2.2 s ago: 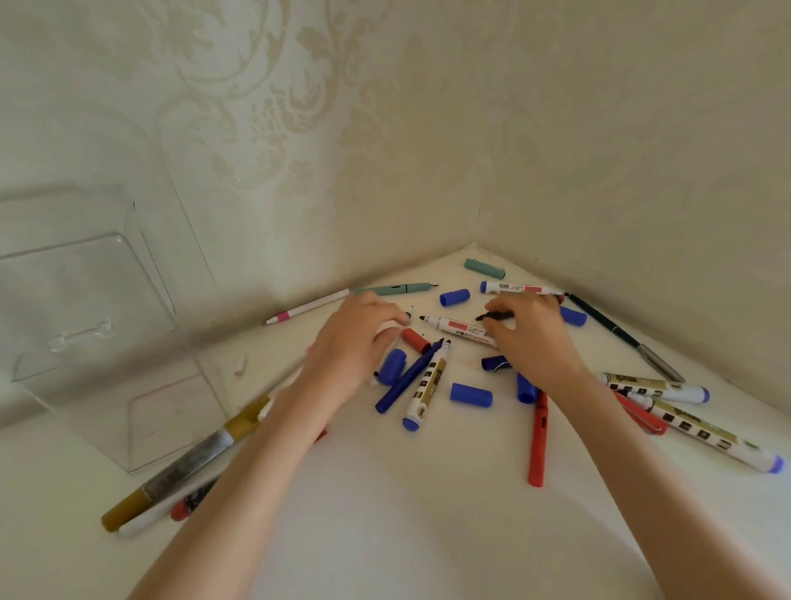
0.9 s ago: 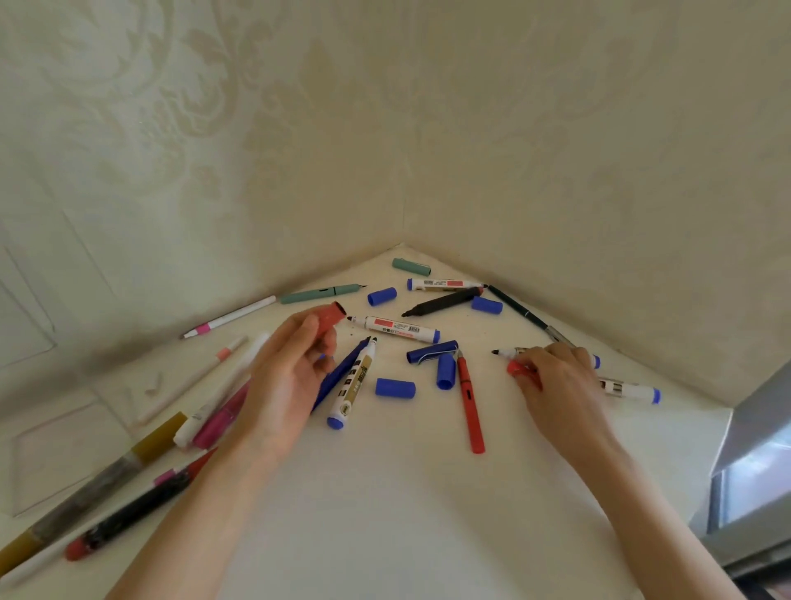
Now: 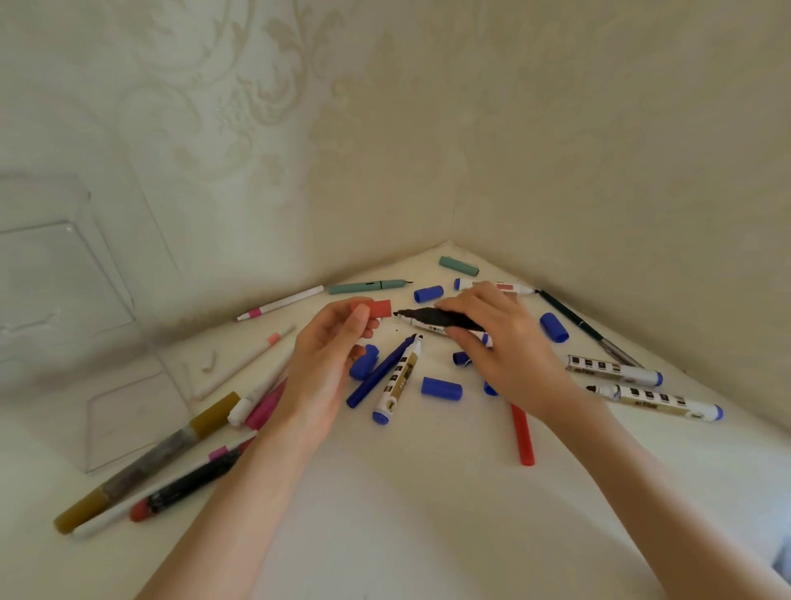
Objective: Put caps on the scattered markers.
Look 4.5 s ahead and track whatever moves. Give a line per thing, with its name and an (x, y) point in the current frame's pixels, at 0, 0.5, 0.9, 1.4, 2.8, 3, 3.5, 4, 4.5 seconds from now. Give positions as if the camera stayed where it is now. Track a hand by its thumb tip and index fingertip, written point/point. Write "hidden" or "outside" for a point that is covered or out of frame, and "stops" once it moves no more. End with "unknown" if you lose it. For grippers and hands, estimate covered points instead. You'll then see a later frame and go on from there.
red marker cap: (377, 309) (388, 317) (385, 317) (398, 331) (251, 385) (243, 385) (229, 400) (242, 391) (271, 351)
black marker with red end: (445, 319) (450, 325) (443, 325) (440, 337) (226, 409) (214, 420) (193, 436) (206, 428) (250, 376)
white pen with pink band: (281, 303) (281, 303) (281, 303) (281, 303) (268, 311) (243, 309) (230, 330) (253, 307) (400, 277)
left hand: (364, 308)/(374, 302) (376, 311)/(387, 307) (370, 307)/(387, 309) (395, 324)/(406, 319) (266, 400)/(249, 376) (237, 430)/(225, 411) (206, 442)/(199, 425) (222, 445)/(217, 414) (249, 369)/(244, 336)
right hand: (448, 327)/(435, 300) (448, 332)/(438, 306) (446, 330)/(436, 306) (445, 340)/(434, 317) (267, 301)/(271, 295) (233, 327)/(242, 317) (205, 362)/(226, 351) (228, 332)/(249, 331) (362, 291)/(373, 301)

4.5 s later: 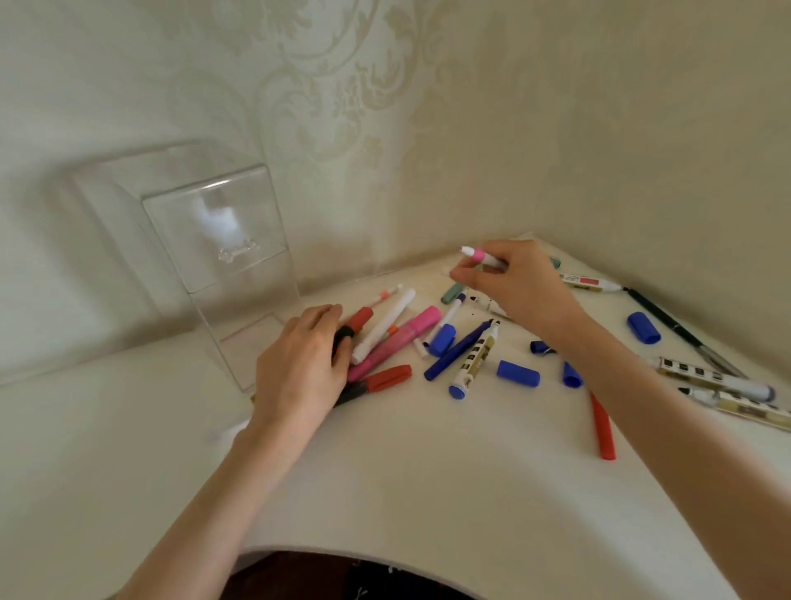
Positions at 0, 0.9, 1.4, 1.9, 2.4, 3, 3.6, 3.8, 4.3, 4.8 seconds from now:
black marker with red end: (341, 339) (318, 367) stops
white pen with pink band: (489, 260) (533, 306) (526, 313) (513, 327) (497, 337) (386, 259) hidden hidden hidden hidden
small white pen cap: hidden (468, 294) (466, 308) (471, 329) (466, 335) (352, 218) hidden hidden hidden hidden
green fountain pen: (454, 292) (454, 292) (454, 292) (454, 292) (454, 292) (454, 292) (481, 260) (477, 258) (485, 240) (502, 291)
green pen cap: (555, 262) (555, 262) (555, 262) (555, 262) (555, 262) (555, 262) (555, 262) (529, 251) (569, 242) (575, 287)
left hand: (342, 333)/(338, 303) (469, 304)/(471, 289) (474, 316)/(479, 304) (478, 330)/(481, 320) (477, 340)/(478, 334) (361, 215)/(363, 219) (483, 269)/(465, 271) (468, 269)/(458, 274) (468, 254)/(468, 247) (475, 306)/(478, 294)
right hand: (452, 270)/(460, 281) (528, 305)/(517, 316) (515, 311)/(503, 308) (509, 327)/(501, 319) (488, 333)/(477, 332) (529, 294)/(524, 273) (549, 239)/(543, 242) (534, 254)/(539, 259) (557, 248)/(548, 233) (559, 298)/(548, 269)

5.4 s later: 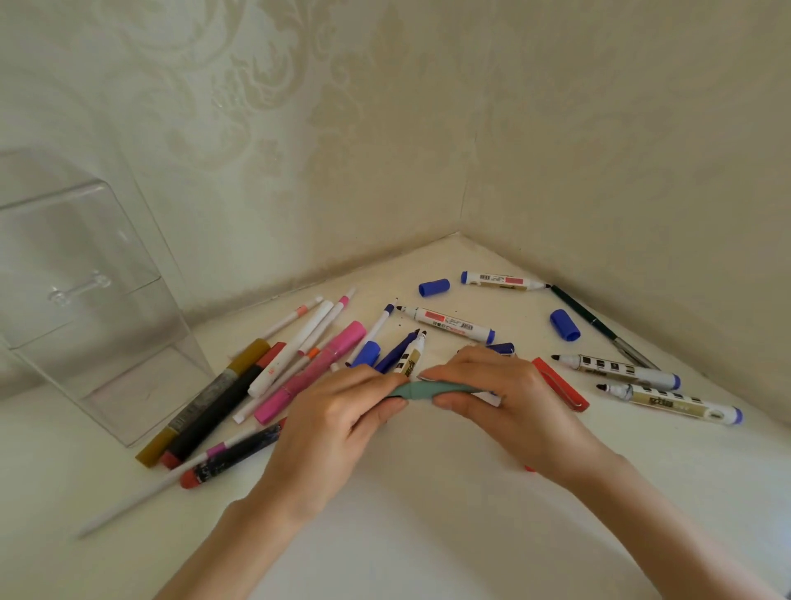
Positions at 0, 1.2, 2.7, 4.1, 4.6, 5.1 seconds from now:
green fountain pen: (402, 391) (315, 336) stops
green pen cap: (442, 390) (329, 306) stops
white whiteboard marker: (449, 324) (526, 290) (475, 382) (496, 306) stops
blue marker cap: (434, 287) (437, 276) (410, 388) (449, 296) stops
blue fountain pen: (395, 354) (395, 354) (395, 354) (331, 323) (371, 341) (385, 351)
dark blue pen cap with clip: (499, 349) (499, 349) (499, 349) (499, 349) (460, 335) (446, 341)
left hand: (409, 394)/(412, 379) (442, 270)/(431, 276) (435, 393)/(437, 381) (347, 337)/(328, 315) (378, 337)/(370, 324) (398, 358)/(391, 337)
right hand: (430, 391)/(408, 372) (526, 297)/(526, 307) (472, 388)/(452, 372) (518, 338)/(505, 319) (456, 335)/(454, 329) (437, 347)/(429, 328)

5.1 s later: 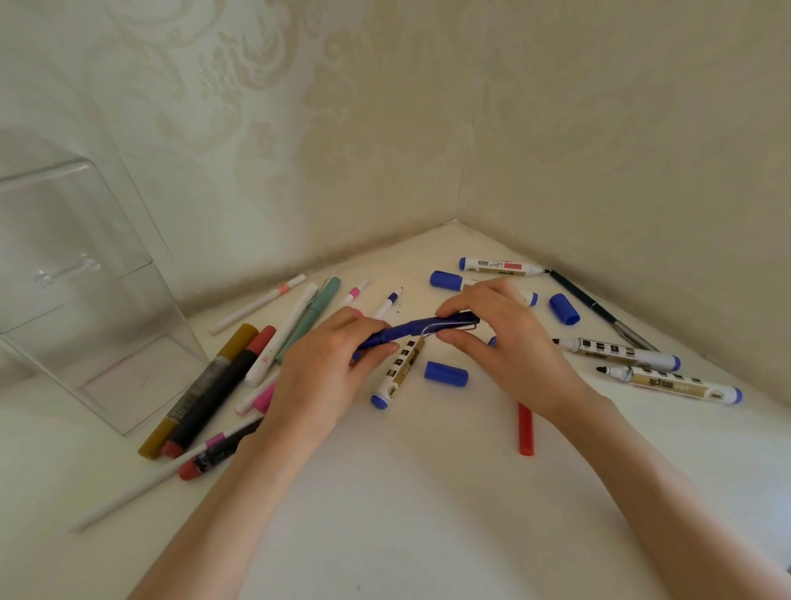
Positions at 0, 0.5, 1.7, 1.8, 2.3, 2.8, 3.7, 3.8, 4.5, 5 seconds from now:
blue fountain pen: (383, 336) (383, 343) (298, 353) stops
dark blue pen cap with clip: (445, 324) (436, 326) (334, 318) stops
white whiteboard marker: (502, 266) (502, 266) (502, 266) (502, 266) (497, 255) (484, 298) (487, 321) (477, 308) (437, 350) (437, 350)
blue marker cap: hidden hidden (588, 283) (590, 279) (584, 277) (565, 268) (530, 288) (528, 287) (466, 315) (477, 319)
white pen with blue band: (382, 310) (382, 310) (382, 310) (382, 310) (382, 310) (382, 310) (382, 310) (384, 309) (396, 301) (321, 335)
left hand: (396, 343)/(389, 322) (404, 349)/(393, 332) (450, 295)/(452, 285) (477, 276)/(484, 267) (484, 258)/(483, 251) (474, 311)/(480, 297) (497, 322)/(493, 337) (459, 306)/(454, 313) (394, 293)/(385, 296) (331, 327)/(329, 330)
right hand: (436, 331)/(427, 312) (424, 330)/(412, 305) (591, 254)/(577, 284) (599, 257)/(587, 274) (603, 269)/(598, 257) (585, 266)/(576, 262) (531, 285)/(528, 278) (532, 278)/(531, 278) (478, 293)/(481, 283) (605, 350)/(590, 331)

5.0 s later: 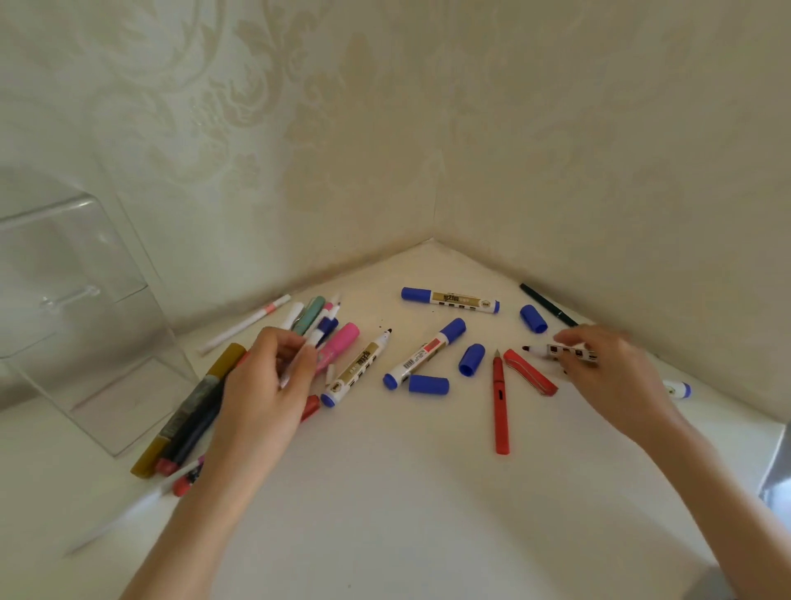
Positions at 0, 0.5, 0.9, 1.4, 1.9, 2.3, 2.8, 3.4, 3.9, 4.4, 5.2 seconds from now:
white pen with blue band: (309, 348) (301, 369) (335, 357) (332, 352) (356, 343) (395, 355) (391, 367) (344, 325) (367, 361) stops
small white pen cap: (327, 375) (327, 375) (347, 371) (373, 366) (403, 361) (452, 316) (425, 342) (360, 303) hidden hidden hidden
white whiteboard marker: (356, 369) (356, 369) (356, 369) (356, 369) (356, 369) (356, 369) (356, 369) (356, 369) (380, 359) (385, 359) (396, 358)
blue marker cap: (429, 385) (429, 385) (429, 385) (441, 380) (442, 383) (442, 386) (442, 386) (442, 386) (448, 384) (484, 332) (471, 338)
white whiteboard marker: (572, 354) (505, 342) (516, 347) stops
white whiteboard marker: (672, 388) (515, 361) (529, 378) stops
left hand: (317, 341)/(315, 344) (314, 369)/(305, 361) (346, 355)/(339, 349) (341, 351)/(319, 358) (394, 351)/(402, 373) (402, 354)/(402, 381) (403, 364)/(403, 384) (337, 337)/(335, 299) (375, 343)/(356, 341) (381, 358)/(367, 346) (405, 369)/(400, 341)
right hand: (570, 354)/(556, 337) (530, 361)/(524, 329) (431, 365)/(427, 336) (415, 372)/(414, 343) (398, 361)/(395, 354) (463, 323)/(450, 305) (428, 346)/(420, 327) (502, 319)/(506, 310) (425, 374)/(423, 354) (466, 324)/(456, 304) (454, 353)/(454, 328)

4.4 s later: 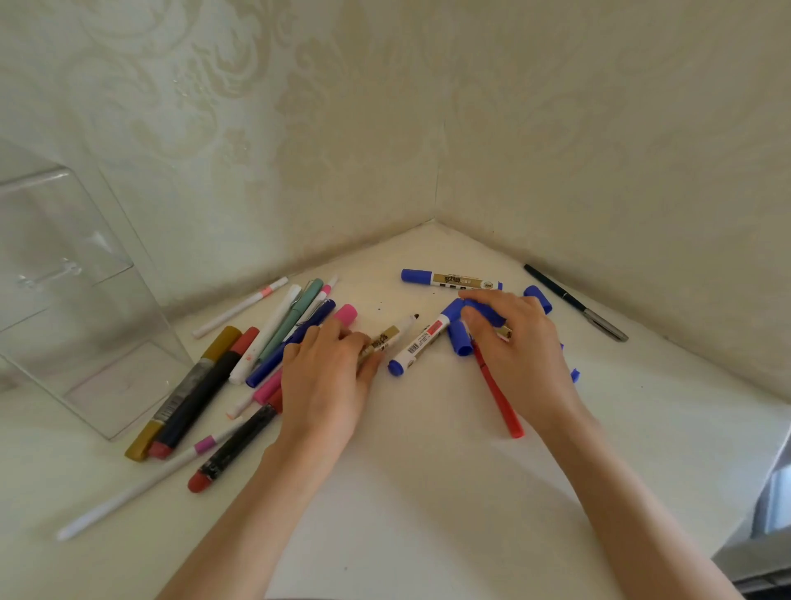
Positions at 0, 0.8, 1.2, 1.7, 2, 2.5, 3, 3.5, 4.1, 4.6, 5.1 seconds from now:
white whiteboard marker: (421, 343) (421, 343) (421, 343) (421, 343) (421, 343) (430, 331) (376, 309) (355, 326) stops
blue marker cap: (452, 310) (452, 310) (452, 310) (452, 310) (452, 310) (452, 309) (402, 287) (387, 292) stops
white whiteboard marker: (382, 340) (388, 337) (384, 348) (381, 358) (346, 315) (372, 339) stops
blue marker cap: (484, 312) (471, 317) (462, 327) (457, 337) (366, 296) (380, 301) (393, 307) stops
blue marker cap: (460, 336) (460, 336) (460, 336) (460, 336) (460, 336) (457, 337) (546, 282) (530, 326) (498, 320) (486, 294) (535, 275)
white whiteboard marker: (518, 326) (518, 326) (518, 326) (518, 326) (518, 326) (518, 326) (518, 326) (518, 326) (487, 301) (459, 305) (417, 296)
white whiteboard marker: (531, 357) (531, 357) (531, 357) (531, 357) (531, 357) (531, 357) (531, 357) (515, 356) (497, 356) (442, 319) (465, 304)
red fountain pen: (498, 392) (498, 392) (498, 392) (498, 392) (498, 392) (498, 392) (498, 392) (519, 419) (429, 387) (418, 392) (418, 392)
red pen cap with clip: (496, 348) (496, 348) (496, 348) (496, 348) (496, 348) (496, 348) (496, 348) (493, 331) hidden hidden hidden
left hand: (380, 341)/(365, 329) (403, 351)/(398, 322) (405, 352)/(399, 325) (410, 356)/(401, 334) (344, 322)/(336, 279) (443, 329)/(416, 322) (371, 306)/(364, 311) (513, 347)/(510, 340) (443, 322)/(439, 323) (463, 323)/(470, 313) (446, 326)/(457, 310)
right hand: (467, 304)/(456, 284) (454, 334)/(453, 307) (447, 345)/(438, 317) (436, 350)/(429, 324) (524, 301)/(521, 271) (442, 327)/(455, 324) (540, 282)/(545, 268) (504, 327)/(515, 319) (473, 316)/(489, 307) (469, 291)/(471, 299) (551, 272)/(525, 281)

